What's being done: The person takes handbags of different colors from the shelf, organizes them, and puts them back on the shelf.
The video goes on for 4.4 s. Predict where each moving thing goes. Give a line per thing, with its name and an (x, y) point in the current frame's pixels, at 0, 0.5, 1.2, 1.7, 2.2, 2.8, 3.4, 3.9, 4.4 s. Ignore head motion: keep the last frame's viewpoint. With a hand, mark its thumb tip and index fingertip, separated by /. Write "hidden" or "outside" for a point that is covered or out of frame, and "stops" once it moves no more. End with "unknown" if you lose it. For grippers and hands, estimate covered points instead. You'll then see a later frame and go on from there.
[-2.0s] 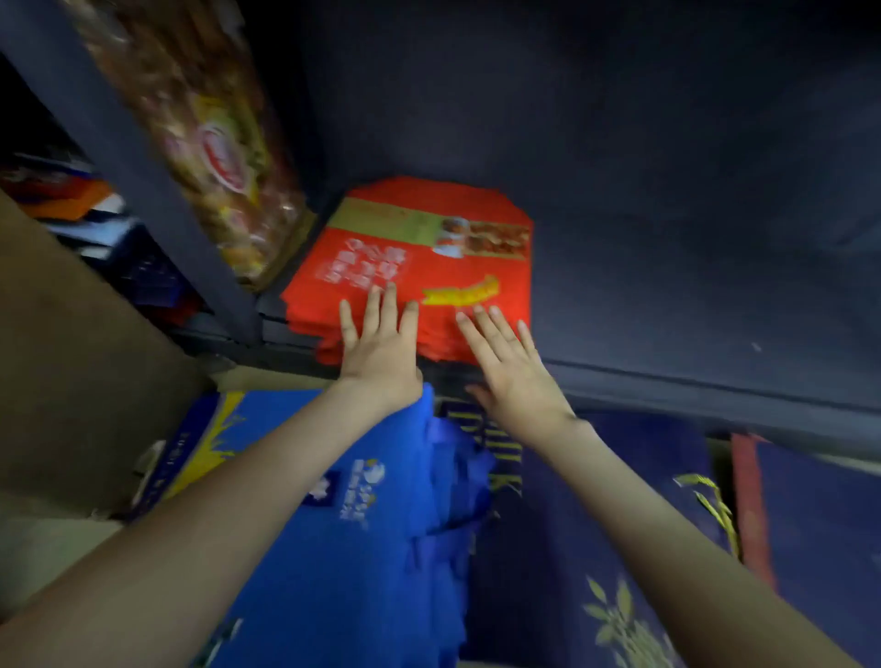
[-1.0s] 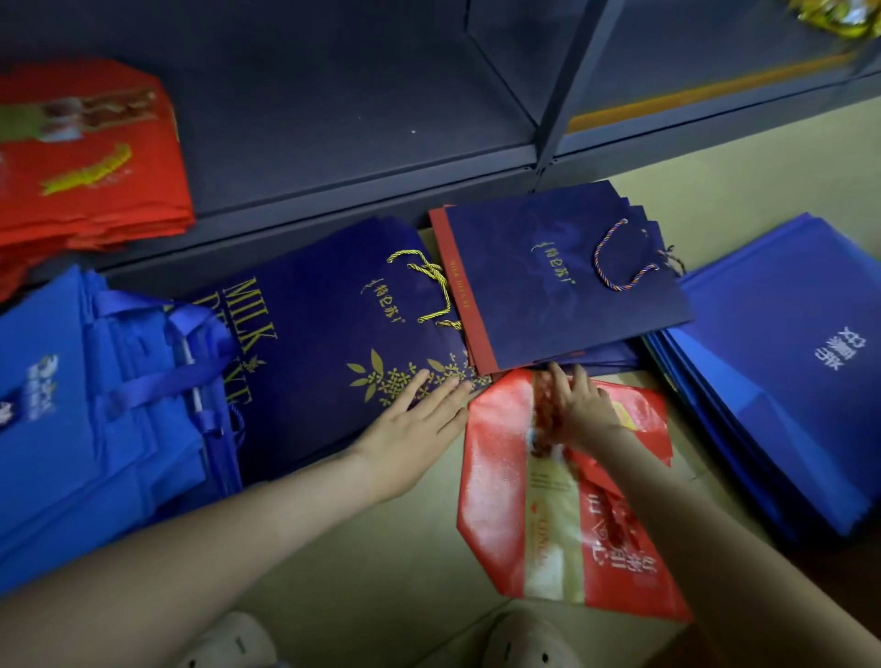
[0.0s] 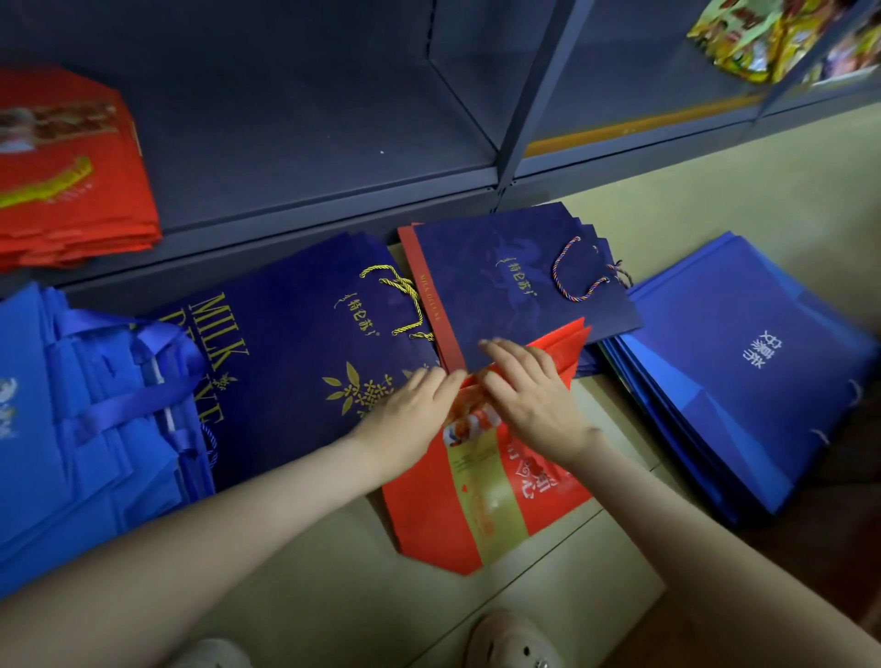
red tote bag with green stripe: (489, 466) (410, 320) (152, 139) outside outside outside stops
bunch of blue and yellow juice bags: (62, 434) (62, 434) (62, 434) (62, 434) (62, 434) outside outside (43, 437) (76, 427)
left hand: (426, 424)/(455, 370) (376, 277)/(357, 194) (122, 219)/(148, 169) outside outside (12, 445)/outside (115, 566)/(34, 490) (65, 504)/(83, 473) (152, 522)/(82, 439)
right hand: (493, 385)/(486, 373) (517, 277)/(492, 243) (256, 164)/(344, 72) (82, 270)/(11, 206) (112, 233)/(92, 194) (47, 479)/(8, 437) (125, 468)/(149, 444) (246, 422)/(187, 380) (250, 368)/(186, 351)

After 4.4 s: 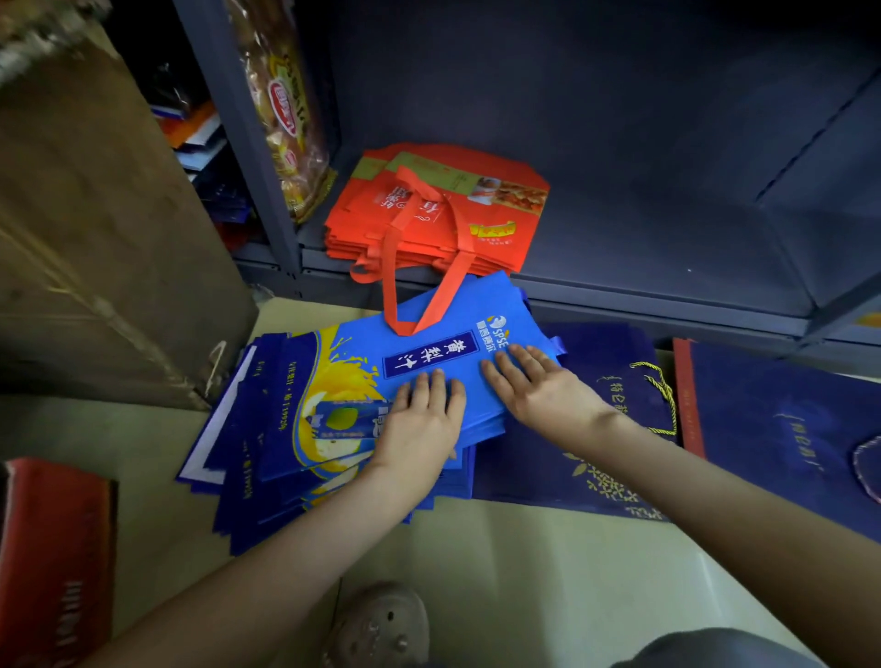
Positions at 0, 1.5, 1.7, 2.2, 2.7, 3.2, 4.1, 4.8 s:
bunch of blue and yellow juice bags: (399, 379) (804, 324) (752, 306) (647, 283) (608, 276) (602, 275) (610, 225) (611, 229)
bunch of blue and yellow juice bags: hidden (378, 370) (378, 370) (378, 370) (378, 370) (378, 370) (378, 370) (347, 401)
left hand: (440, 475)/(431, 393) (765, 365)/(763, 366) (726, 339)/(716, 350) (595, 287)/(599, 296) (542, 307)/(565, 268) (569, 417)/(594, 344) (578, 312)/(593, 287) (436, 488)/(411, 417)
right hand: (549, 401)/(511, 367) (868, 417)/(853, 361) (801, 387)/(799, 351) (633, 390)/(638, 335) (671, 414)/(623, 337) (628, 420)/(613, 343) (624, 332)/(625, 275) (475, 428)/(433, 391)

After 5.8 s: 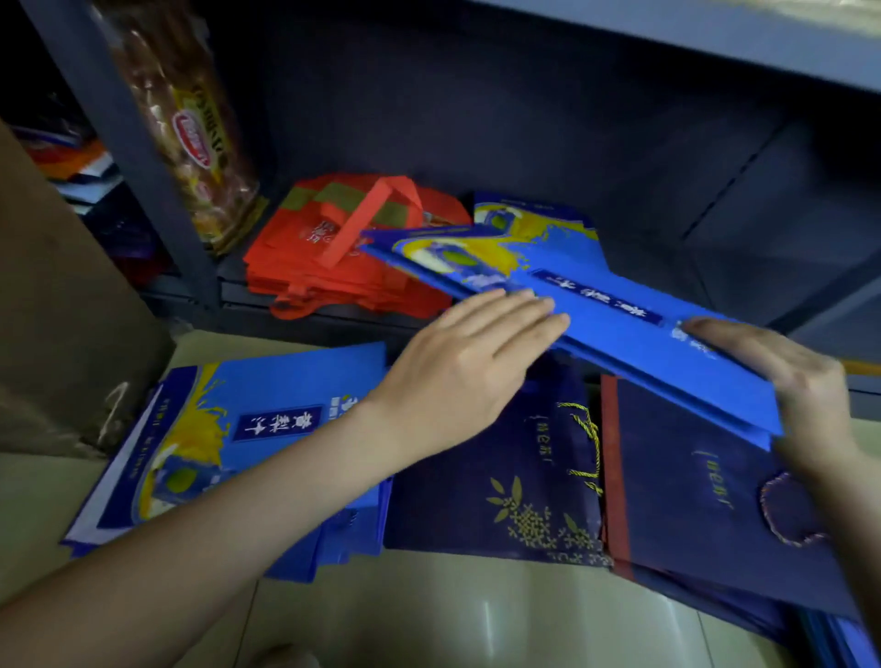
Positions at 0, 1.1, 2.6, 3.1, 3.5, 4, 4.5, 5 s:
bunch of blue and yellow juice bags: (585, 303) (543, 262) (543, 262) hidden hidden hidden hidden hidden
bunch of blue and yellow juice bags: (255, 427) (263, 419) (470, 314) (565, 301) (548, 277) stops
bunch of sky-blue and white paper bags: hidden hidden (234, 461) (234, 461) (254, 456) (250, 462) (301, 418) (398, 399)
left hand: (516, 348)/(549, 312) (293, 576)/(302, 481) (397, 346)/(431, 311) (425, 417)/(441, 374) (367, 532)/(359, 453) (316, 517)/(315, 468) (280, 448)/(302, 425) (396, 414)/(442, 401)
right hand: (713, 343)/(688, 326) (365, 503)/(331, 436) (573, 369)/(546, 335) (586, 377)/(564, 324) (506, 385)/(504, 299) (390, 484)/(342, 458) (422, 445)/(400, 405) (510, 417)/(506, 379)

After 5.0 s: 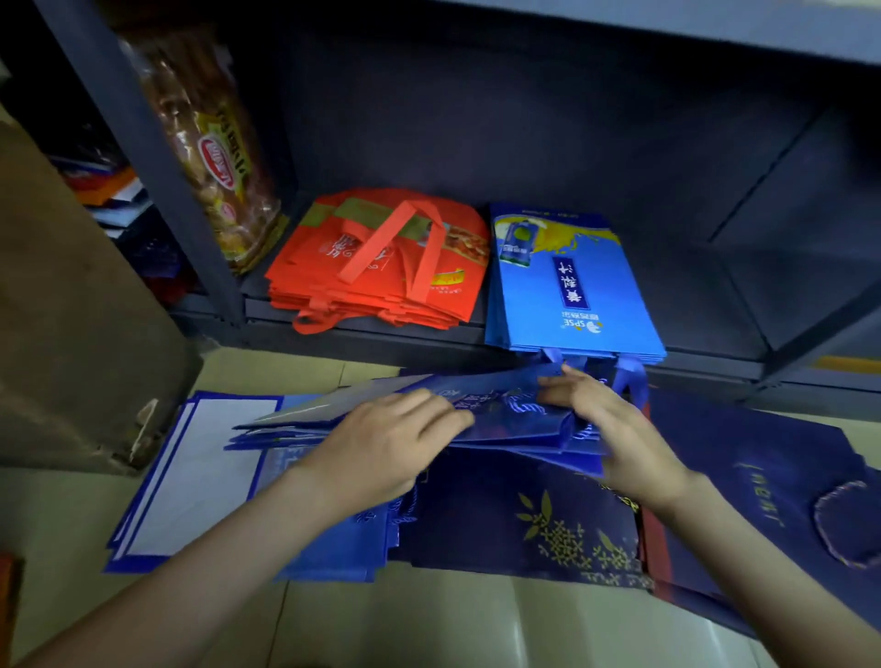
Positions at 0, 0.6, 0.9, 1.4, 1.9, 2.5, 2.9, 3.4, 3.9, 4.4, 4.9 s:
bunch of sky-blue and white paper bags: (420, 413) (404, 451) (416, 439) (425, 442) (386, 382) (458, 323) (592, 297) (574, 269) (564, 271) stops
bunch of sky-blue and white paper bags: (241, 482) (241, 482) (241, 482) (241, 482) (241, 482) (241, 482) (241, 482) (241, 482) (283, 439) (268, 451) (320, 428)
left hand: (418, 429)/(465, 415) (483, 462)/(501, 452) (442, 493)/(455, 454) (429, 450)/(440, 467) (388, 433)/(422, 388) (399, 338)/(441, 320) (488, 288)/(517, 236) (488, 382)/(484, 341) (303, 564)/(318, 486) (313, 573)/(314, 474) (270, 444)/(320, 433)
right hand: (537, 430)/(531, 390) (546, 512)/(503, 418) (580, 484)/(560, 436) (572, 479)/(541, 440) (587, 425)/(532, 390) (605, 424)/(628, 326) (645, 362)/(626, 318) (552, 398)/(560, 319) (379, 590)/(342, 514) (401, 489)/(370, 468) (438, 432)/(416, 354)

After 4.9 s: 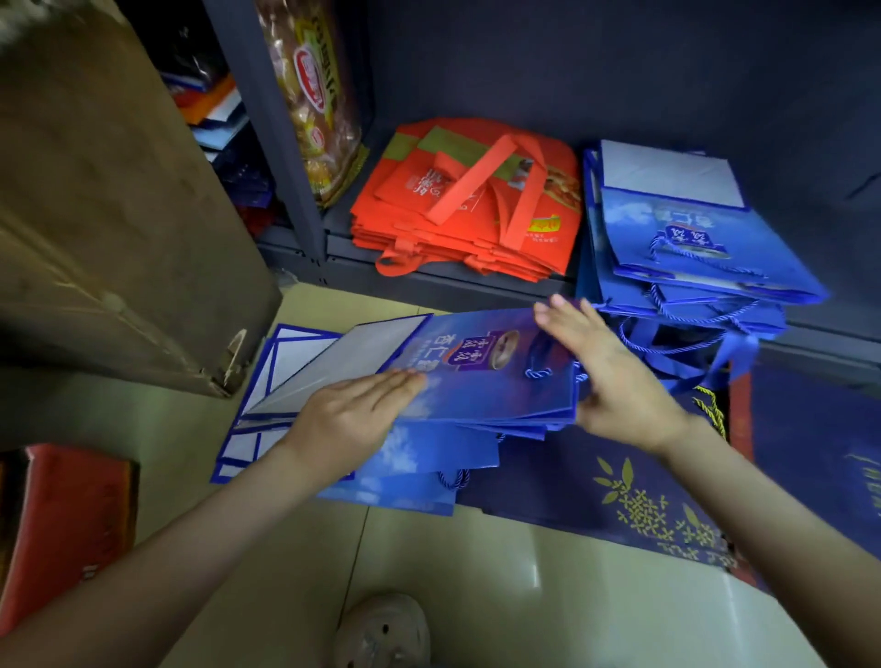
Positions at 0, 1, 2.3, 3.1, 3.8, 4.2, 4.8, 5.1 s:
bunch of sky-blue and white paper bags: (427, 375) (672, 242) (681, 219) (681, 219) (681, 219) hidden hidden hidden
bunch of sky-blue and white paper bags: (372, 468) (372, 468) (372, 394) (373, 361) (532, 195) (812, 181) (770, 228) (769, 220)
left hand: (375, 386)/(418, 379) (632, 179)/(653, 195) (377, 518)/(392, 425) (407, 425)/(397, 377) (569, 241)/(569, 241) (778, 204)/(770, 221) (659, 262)/(665, 233) (748, 343)/(758, 284)
right hand: (541, 391)/(531, 307) (875, 291)/(845, 252) (477, 511)/(442, 432) (457, 403)/(439, 385) (696, 313)/(663, 241) (836, 375)/(850, 299) (656, 348)/(665, 264) (753, 345)/(821, 234)

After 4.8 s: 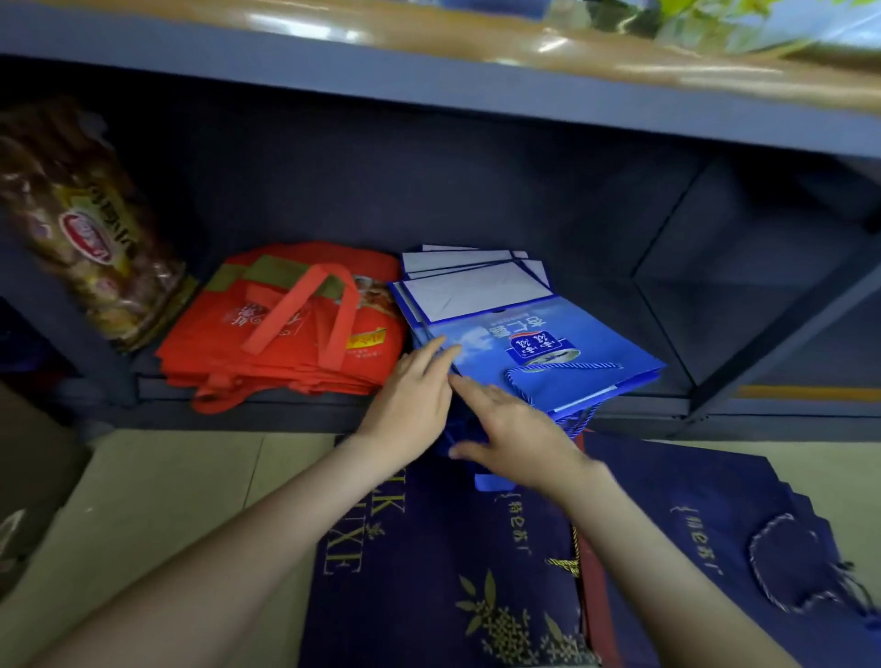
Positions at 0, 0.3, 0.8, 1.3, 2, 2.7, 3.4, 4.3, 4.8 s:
bunch of sky-blue and white paper bags: (523, 335) (520, 329) (500, 320) (482, 317) (482, 301) (484, 302) (483, 311) stops
bunch of navy Milk Deluxe bags: (447, 558) (447, 558) (447, 558) (447, 558) (447, 558) (447, 558) (443, 542) (413, 624) (407, 607)
left hand: (442, 376)/(451, 344) (522, 444)/(523, 386) (437, 401)/(470, 374) (430, 611)/(472, 549) (479, 419)/(476, 343) (472, 373)/(474, 327) outside/(426, 596) (415, 594)/(397, 583) (433, 575)/(431, 541)
right hand: (458, 457)/(453, 374) (536, 440)/(564, 334) (559, 415)/(513, 366) (496, 639)/(478, 544) (538, 433)/(544, 355) (508, 424)/(531, 345) outside/(483, 601) (517, 619)/(512, 525) (479, 578)/(499, 545)

